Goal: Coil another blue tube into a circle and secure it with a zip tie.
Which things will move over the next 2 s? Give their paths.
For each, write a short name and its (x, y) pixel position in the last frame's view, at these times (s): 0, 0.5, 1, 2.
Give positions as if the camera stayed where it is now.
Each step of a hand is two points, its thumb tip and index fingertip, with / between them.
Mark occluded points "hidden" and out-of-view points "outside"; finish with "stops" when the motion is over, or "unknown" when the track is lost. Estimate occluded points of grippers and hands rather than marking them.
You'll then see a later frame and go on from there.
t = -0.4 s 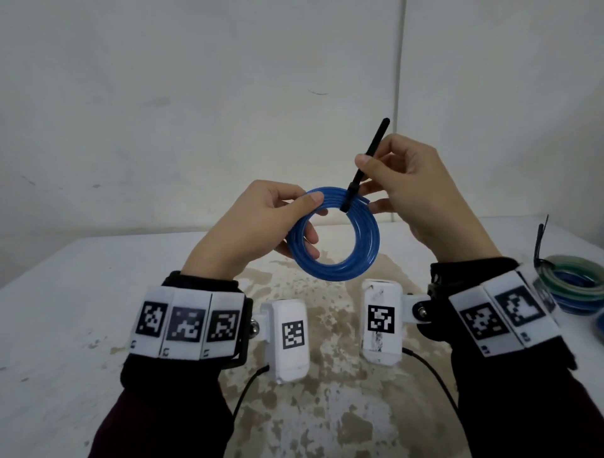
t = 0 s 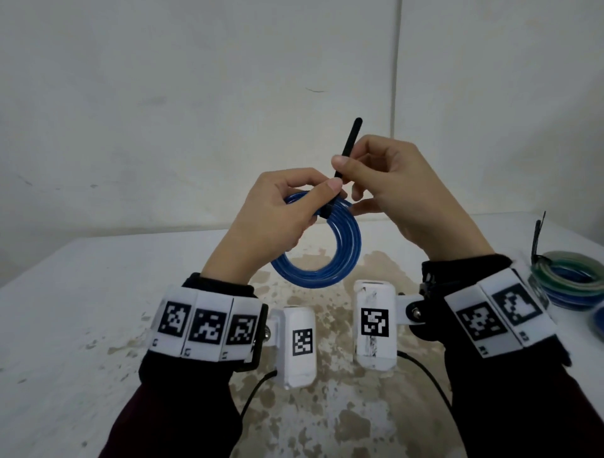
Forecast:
coiled blue tube with black zip tie: (315, 240) (326, 231) (524, 260) outside
left hand: (338, 180)/(343, 202) (329, 168)/(343, 184) (412, 244)/(429, 249) (417, 284)/(428, 289)
right hand: (332, 160)/(344, 173) (345, 186)/(334, 207) (567, 255)/(559, 254) outside

